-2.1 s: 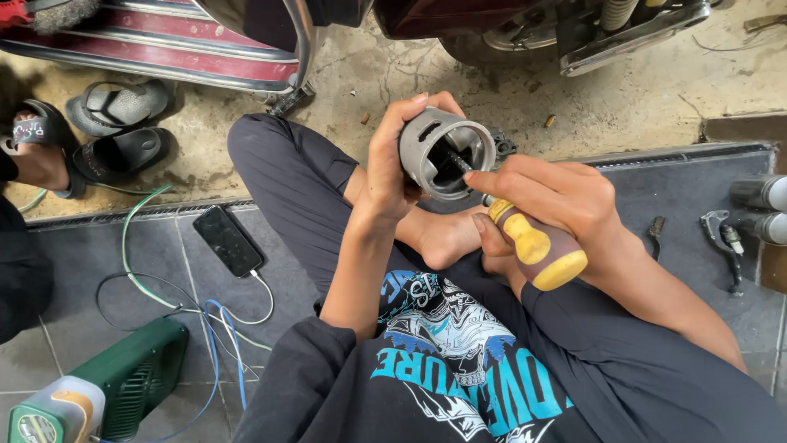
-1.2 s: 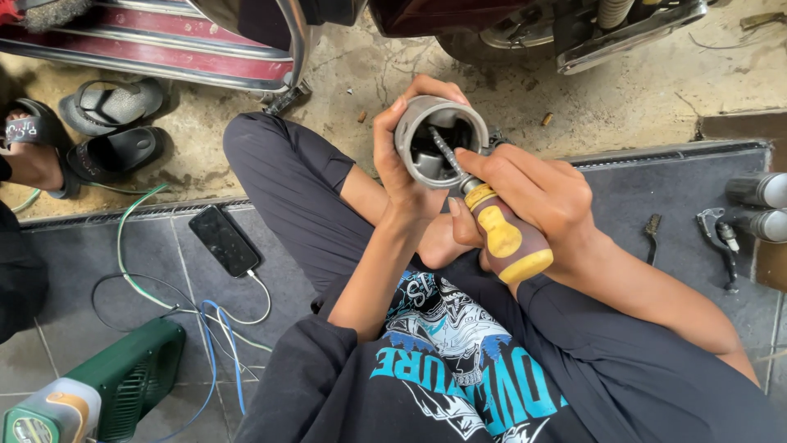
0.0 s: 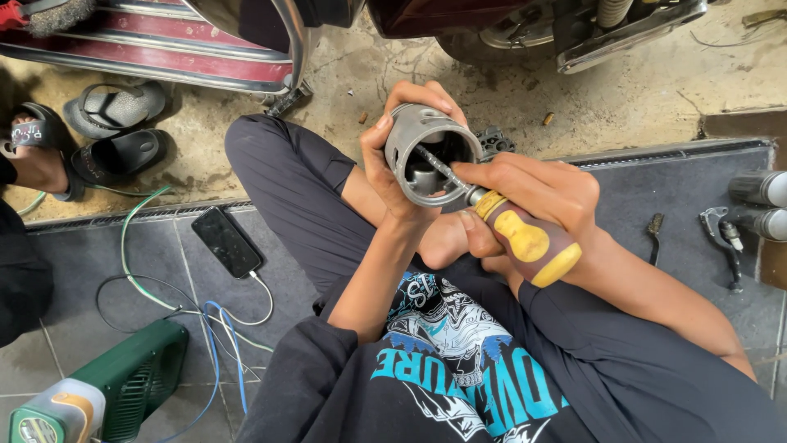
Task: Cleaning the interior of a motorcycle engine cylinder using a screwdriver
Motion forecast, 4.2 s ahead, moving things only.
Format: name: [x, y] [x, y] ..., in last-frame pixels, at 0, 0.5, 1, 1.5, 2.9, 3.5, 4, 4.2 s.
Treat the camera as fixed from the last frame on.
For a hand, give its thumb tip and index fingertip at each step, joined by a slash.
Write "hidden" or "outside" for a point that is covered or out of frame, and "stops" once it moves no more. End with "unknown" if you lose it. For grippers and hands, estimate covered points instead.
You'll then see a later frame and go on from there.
screwdriver with yellow and brown handle: [502, 217] [500, 219] [492, 210] [499, 207] [498, 214] [508, 206] [522, 218] [546, 221]
left hand: [390, 118]/[440, 118] [391, 114]/[442, 116] [398, 106]/[449, 113] [403, 109]/[453, 116] [395, 114]/[448, 119] [403, 111]/[455, 117] [399, 113]/[452, 114] [389, 109]/[447, 109]
right hand: [477, 204]/[459, 172] [472, 206]/[461, 170] [467, 198]/[457, 162] [471, 200]/[464, 163] [473, 213]/[459, 169] [471, 203]/[470, 163] [491, 208]/[481, 171] [507, 213]/[511, 186]

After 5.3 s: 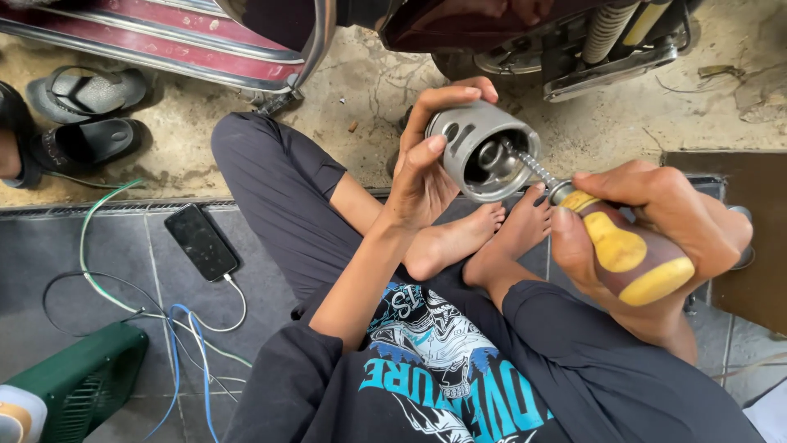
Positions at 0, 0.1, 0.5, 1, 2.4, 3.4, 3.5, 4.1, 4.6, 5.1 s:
silver metal piston: [483, 150] [479, 161] [470, 174] [456, 174] [444, 165] [447, 160] [447, 165] [453, 158] [445, 141] [452, 149]
screwdriver with yellow and brown handle: [593, 217] [588, 217] [560, 212] [547, 201] [536, 200] [521, 201] [527, 203] [508, 208] [490, 211] [492, 225]
left hand: [443, 138]/[473, 103] [455, 139]/[486, 105] [454, 122]/[484, 139] [448, 126]/[473, 143] [431, 118]/[453, 132] [428, 115]/[450, 126] [434, 119]/[454, 131] [427, 111]/[449, 122] [406, 116]/[430, 94] [413, 114]/[468, 95]
right hand: [555, 207]/[584, 188] [553, 202]/[577, 190] [533, 196]/[542, 180] [528, 186]/[522, 176] [510, 186]/[509, 175] [493, 198]/[499, 179] [503, 193]/[502, 180] [483, 200]/[490, 183] [461, 202]/[480, 189] [471, 219]/[482, 196]

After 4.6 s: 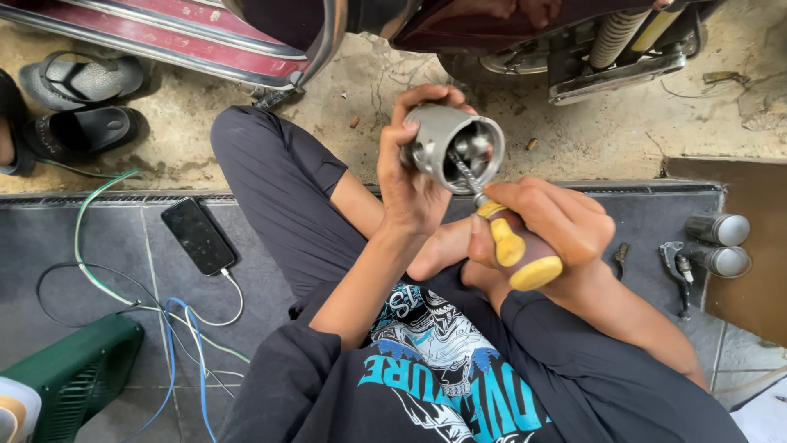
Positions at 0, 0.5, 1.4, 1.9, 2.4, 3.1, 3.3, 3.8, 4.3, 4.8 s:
silver metal piston: [455, 149] [462, 157] [479, 168] [471, 166] [462, 173] [457, 168] [460, 159] [453, 163] [448, 166] [446, 166]
screwdriver with yellow and brown handle: [500, 224] [502, 238] [539, 223] [536, 213] [534, 202] [525, 204] [519, 200] [507, 211] stops
left hand: [416, 123]/[441, 101] [424, 121]/[481, 103] [460, 126]/[496, 105] [444, 121]/[471, 134] [445, 132]/[463, 141] [438, 127]/[459, 137] [434, 124]/[455, 130] stops
right hand: [471, 213]/[490, 201] [481, 231]/[492, 208] [529, 211]/[523, 194] [514, 202]/[525, 187] [512, 191]/[513, 181] [501, 193]/[501, 183] [499, 190]/[506, 177] [477, 203]/[490, 191] [472, 212]/[481, 195] [475, 205]/[483, 191]

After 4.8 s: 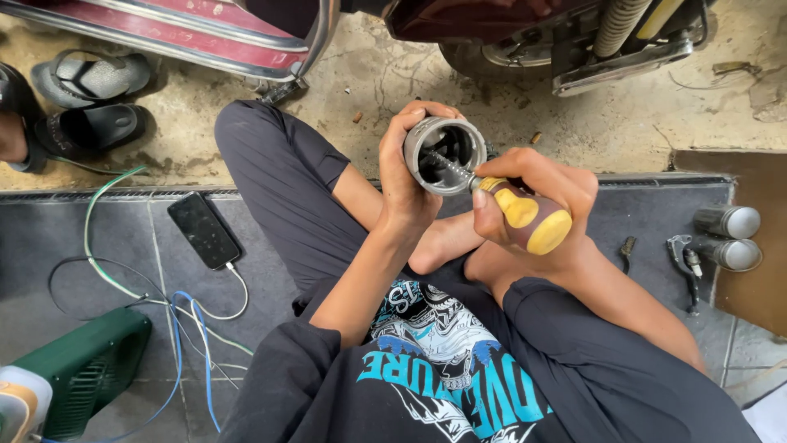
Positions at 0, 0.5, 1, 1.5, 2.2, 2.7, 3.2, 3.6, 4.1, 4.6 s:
screwdriver with yellow and brown handle: [502, 198] [495, 200] [496, 199] [504, 200] [501, 202] [501, 200] [505, 205] [516, 198] [513, 194] [527, 189]
right hand: [473, 192]/[482, 178] [466, 193]/[475, 181] [468, 193]/[474, 179] [475, 190]/[481, 181] [473, 193]/[482, 182] [470, 196]/[478, 182] [472, 203]/[481, 186] [480, 190]/[488, 175] [487, 187]/[489, 174] [500, 175]/[504, 168]

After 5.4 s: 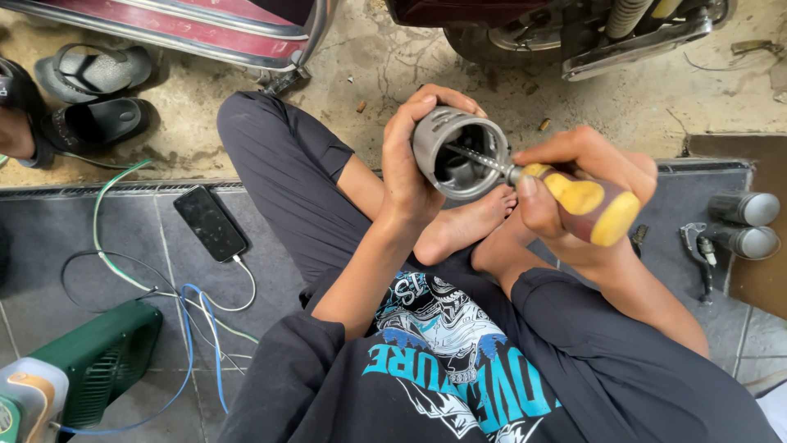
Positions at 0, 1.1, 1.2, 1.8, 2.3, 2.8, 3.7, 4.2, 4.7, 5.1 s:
silver metal piston: [460, 153] [500, 225] [495, 224] [489, 205] [467, 124] [426, 119] [386, 126] [383, 120] [358, 108] [377, 107]
screwdriver with yellow and brown handle: [550, 187] [618, 309] [612, 306] [599, 281] [699, 226] [695, 208] [654, 191] [632, 192] [618, 182] [617, 181]
left hand: [434, 102]/[467, 115] [488, 159]/[529, 183] [482, 159]/[525, 184] [483, 131]/[516, 170] [461, 99]/[461, 108] [439, 135]/[426, 110] [381, 137]/[384, 104] [385, 129]/[381, 104] [374, 97]/[361, 106] [390, 111]/[368, 100]
right hand: [525, 176]/[523, 163] [584, 319]/[576, 248] [579, 314]/[572, 244] [563, 299]/[560, 222] [739, 246]/[682, 199] [736, 204]/[673, 189] [665, 178]/[627, 163] [641, 181]/[616, 164] [622, 171]/[600, 158] [625, 168]/[602, 158]

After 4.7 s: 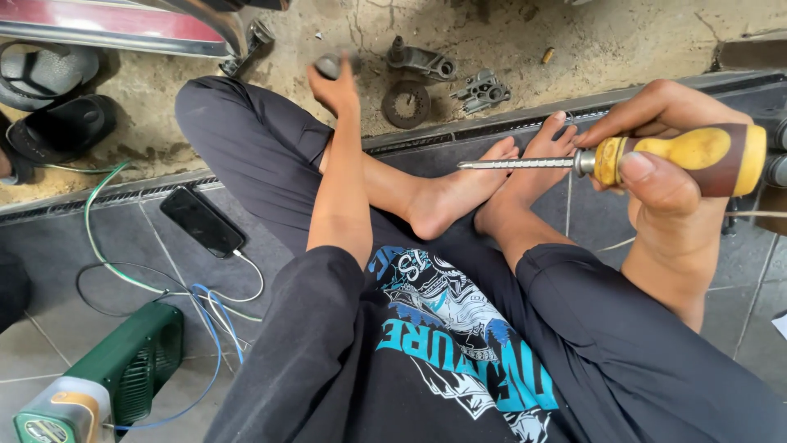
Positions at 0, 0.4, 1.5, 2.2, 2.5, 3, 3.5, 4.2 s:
silver metal piston: [327, 68] [349, 61] [354, 63] [414, 141] [431, 209] [494, 312] [472, 294] [482, 317]
screwdriver with yellow and brown handle: [616, 162] [615, 162] [622, 89] [662, 141] outside [665, 171] [612, 162] [509, 174]
left hand: [343, 52]/[330, 64] [364, 64]/[337, 55] [363, 68]/[341, 58] [351, 115]/[402, 80] [418, 154]/[463, 156] [533, 280]/[546, 277] [500, 227]/[516, 267] [511, 258]/[512, 296]
right hand: [620, 155]/[596, 129] [622, 152]/[598, 129] [667, 105]/[608, 64] outside/[664, 109] outside [776, 124]/[649, 136] [673, 109]/[598, 138] [485, 108]/[494, 167]

